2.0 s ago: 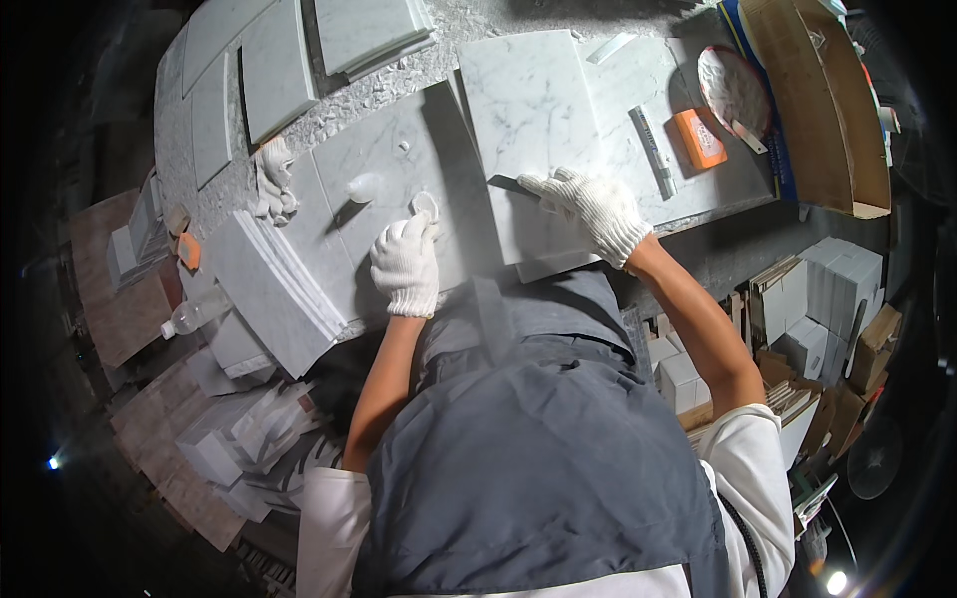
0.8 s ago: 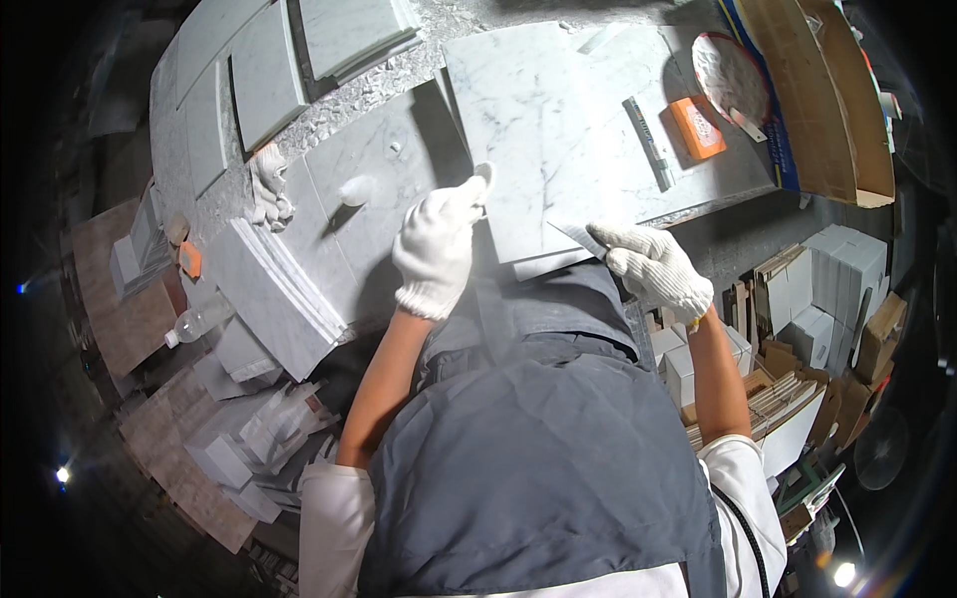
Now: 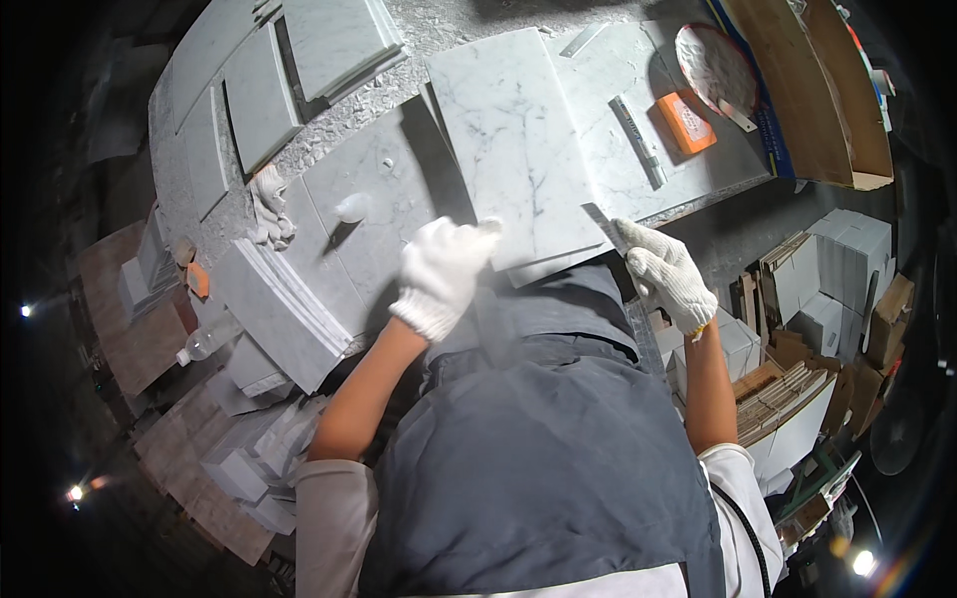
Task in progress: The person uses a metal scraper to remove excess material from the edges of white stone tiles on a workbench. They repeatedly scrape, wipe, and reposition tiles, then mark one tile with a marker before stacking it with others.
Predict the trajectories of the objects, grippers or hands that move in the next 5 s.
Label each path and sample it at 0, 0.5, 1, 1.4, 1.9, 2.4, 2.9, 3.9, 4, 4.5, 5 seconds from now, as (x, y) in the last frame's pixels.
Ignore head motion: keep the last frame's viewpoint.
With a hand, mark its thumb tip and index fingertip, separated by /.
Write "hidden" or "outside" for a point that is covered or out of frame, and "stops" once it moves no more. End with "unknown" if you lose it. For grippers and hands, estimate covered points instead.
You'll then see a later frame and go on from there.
metal scraper blade: (603, 224) (631, 211) (654, 199) (600, 193) (553, 185) (573, 163) (474, 9) outside outside outside outside
white marble tile with dark veins: (516, 148) (516, 148) (516, 148) (519, 147) (520, 147) (508, 138) (453, 31) outside outside outside outside
small curled white sandpaper piece: (490, 227) (437, 245) hidden hidden hidden hidden hidden (461, 218) stops
left hand: (471, 243)/(478, 235) (423, 249)/(410, 245) (434, 221)/(423, 213) (488, 218)/(465, 195) (507, 227)/(461, 201) (475, 175)/(475, 178) (422, 73)/(422, 85) (423, 68)/(428, 68) (421, 68)/(427, 67) (443, 116)/(441, 109) (474, 140)/(461, 122)
right hand: (630, 252)/(614, 226) (638, 245)/(625, 236) (642, 227)/(635, 223) (607, 212)/(603, 194) (580, 206)/(582, 196) (582, 189)/(583, 182) (493, 25)/(489, 27) outside outside outside outside

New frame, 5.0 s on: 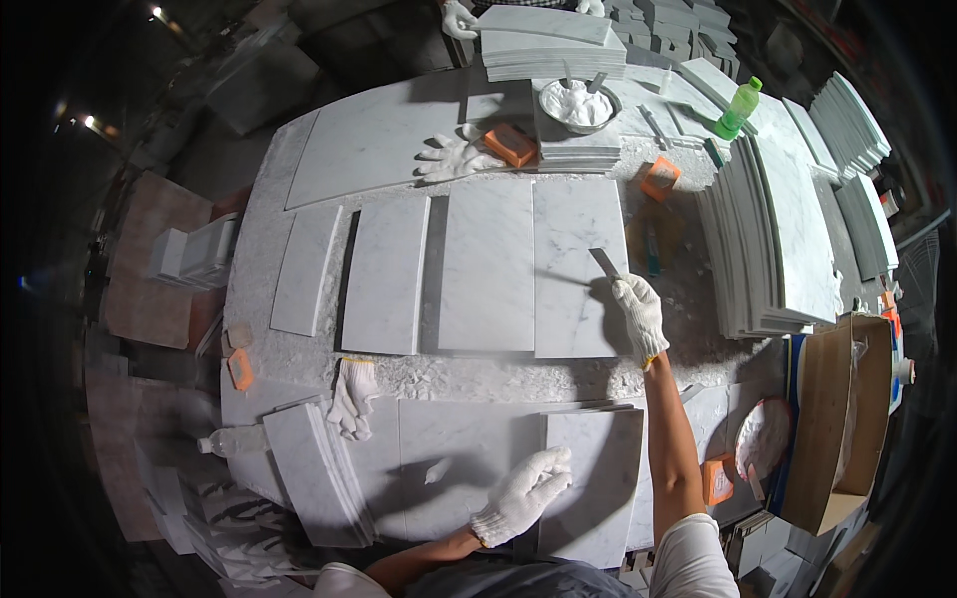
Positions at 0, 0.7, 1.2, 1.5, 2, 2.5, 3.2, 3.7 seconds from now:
metal scraper blade: (604, 265) (545, 304) (591, 483) (589, 465) (586, 462) (588, 460) (604, 432) (725, 449)
white marble tile with dark veins: (580, 268) (434, 313) (392, 273) (392, 271) (376, 267) (347, 310) (348, 366) (323, 406)
left hand: (566, 480)/(561, 451) (399, 349)/(402, 346) (357, 296)/(366, 294) (360, 290)/(367, 289) (337, 281)/(347, 283) (311, 336)/(322, 336) (317, 398)/(327, 396) (292, 447)/(299, 439)
right hand: (619, 278)/(607, 284) (563, 330)/(558, 316) (605, 495)/(604, 490) (605, 487)/(603, 481) (602, 488)/(601, 483) (605, 490)/(604, 484) (613, 457)/(617, 444) (729, 470)/(737, 451)

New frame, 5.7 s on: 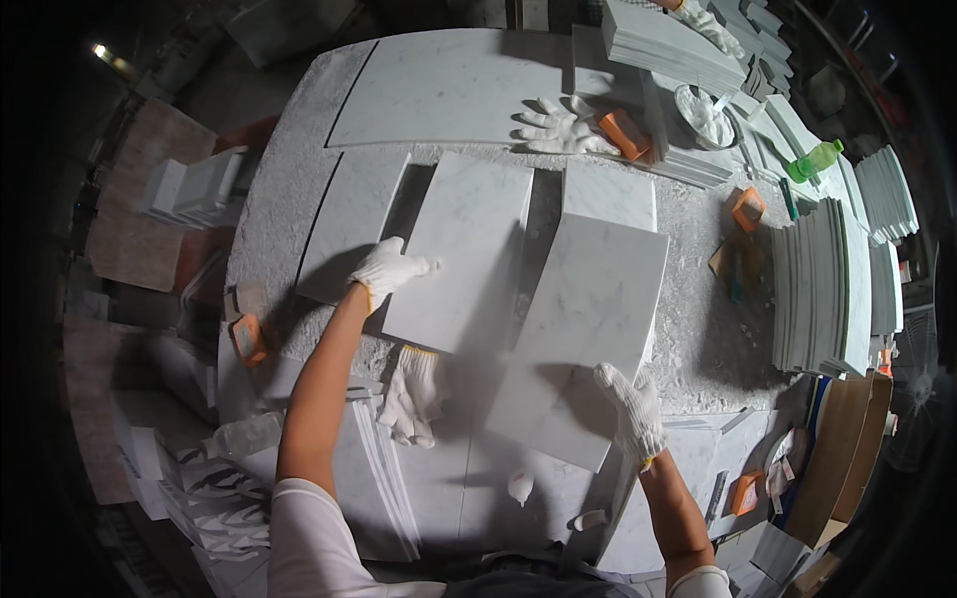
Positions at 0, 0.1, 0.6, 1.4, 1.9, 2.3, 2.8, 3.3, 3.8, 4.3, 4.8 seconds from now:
white marble tile with dark veins: (583, 338) (576, 321) (493, 261) (478, 253) stops
white marble tile with faint mottling: (459, 251) (460, 249) (338, 230) (407, 339) (627, 520) (648, 508) (636, 491) (637, 489) (632, 486) (633, 485) (639, 489)
left hand: (433, 259)/(410, 249) (436, 253)/(429, 254) (302, 249)/(310, 246) (349, 392)/(349, 377) (553, 507)/(554, 495) (606, 506)/(589, 502) (582, 496)/(566, 501) (587, 508)/(559, 512) (591, 506)/(550, 508) (594, 505)/(549, 505) (598, 506)/(557, 509)
right hand: (596, 374)/(598, 362) (589, 356)/(594, 344) (502, 278)/(500, 284) (533, 300)/(532, 269) (677, 513)/(672, 486) (735, 540)/(741, 530) (779, 508)/(796, 500) (786, 462)/(785, 454) (772, 483)/(775, 475) (769, 479)/(771, 471) (767, 481)/(767, 473)

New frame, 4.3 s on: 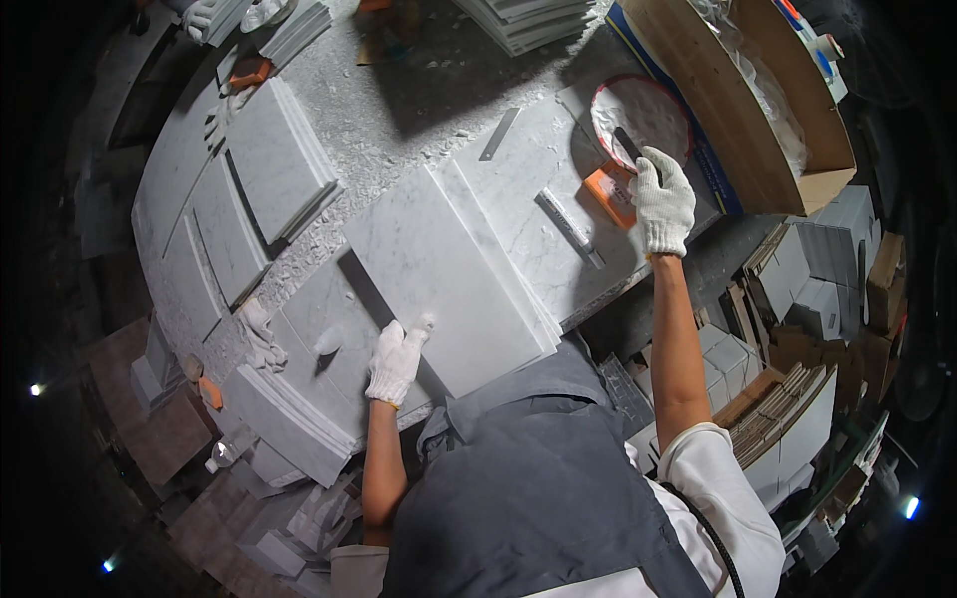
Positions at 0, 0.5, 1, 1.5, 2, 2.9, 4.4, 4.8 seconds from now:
metal scraper blade: (628, 145) (626, 149) (546, 202) (477, 218) (504, 200) (545, 216) (495, 166) (534, 203)
white marble tile with faint mottling: (443, 278) (443, 278) (444, 277) (448, 279) (447, 280) (465, 273) stops
small translucent glue bottle: (329, 341) (329, 341) (329, 341) (329, 341) (329, 341) (329, 341) (394, 289) (437, 228)
left hand: (429, 321)/(405, 346) (427, 319)/(405, 345) (432, 317)/(419, 333) (435, 314)/(420, 336) (407, 279)/(376, 272) (436, 296)/(393, 278) (407, 289)/(374, 269) (444, 248)/(422, 218)
right hand: (642, 162)/(643, 153) (643, 165)/(643, 158) (577, 216)/(571, 202) (500, 229)/(501, 215) (523, 224)/(521, 212) (559, 236)/(552, 245) (521, 175)/(517, 170) (552, 217)/(549, 208)

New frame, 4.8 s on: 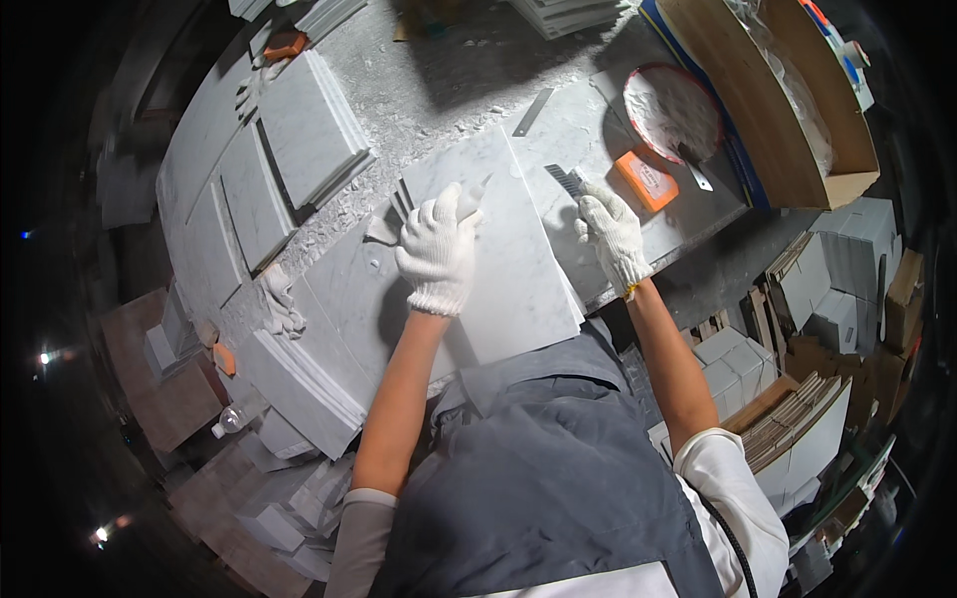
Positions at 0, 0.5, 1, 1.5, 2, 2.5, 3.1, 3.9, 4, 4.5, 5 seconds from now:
metal scraper blade: (565, 181) (582, 166) (571, 172) (570, 171) (569, 172) (571, 171) (576, 173) (597, 189) (601, 186) (586, 190) (594, 198)
small translucent glue bottle: (468, 199) (475, 199) (483, 191) (487, 187) (487, 186) (489, 186) (462, 207) (388, 285) stops
left hand: (474, 220)/(453, 188) (473, 215)/(462, 182) (475, 192)/(468, 184) (472, 187)/(466, 189) (476, 191)/(469, 182) (477, 188)/(471, 187) (478, 215)/(454, 197) (411, 279)/(381, 269) (408, 289)/(373, 279) (499, 294)/(468, 266) (515, 217)/(488, 158)
right hand: (582, 197)/(579, 189) (601, 184)/(596, 174) (592, 190)/(587, 175) (591, 192)/(586, 177) (593, 191)/(588, 178) (593, 190)/(586, 177) (592, 195)/(588, 177) (605, 216)/(599, 217) (610, 213)/(604, 215) (599, 215)/(594, 211) (608, 221)/(605, 215)

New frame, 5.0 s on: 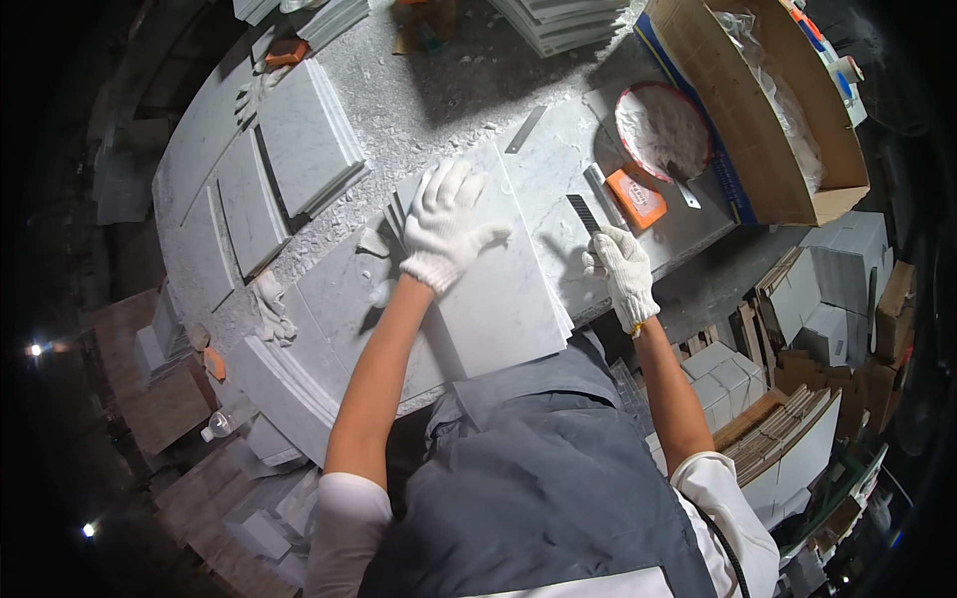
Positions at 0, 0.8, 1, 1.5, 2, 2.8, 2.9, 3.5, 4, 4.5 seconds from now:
metal scraper blade: (583, 215) (583, 201) (570, 186) (498, 167) (485, 176) (488, 187) (493, 198) (479, 181) (485, 196) (555, 228)
left hand: (505, 232)/(481, 174) (490, 206)/(477, 158) (494, 212)/(479, 166) (544, 307)/(536, 266) (537, 303)/(532, 268) (535, 302)/(532, 267) (535, 301)/(532, 266) (538, 301)/(534, 268) (536, 298)/(533, 267) (528, 295)/(522, 264)
right hand: (597, 238)/(594, 231) (596, 225)/(589, 220) (585, 211)/(581, 202) (528, 174)/(522, 159) (519, 178)/(504, 162) (540, 201)/(511, 179) (539, 202)/(511, 184) (516, 179)/(498, 167) (513, 182)/(498, 173) (579, 226)/(570, 215)

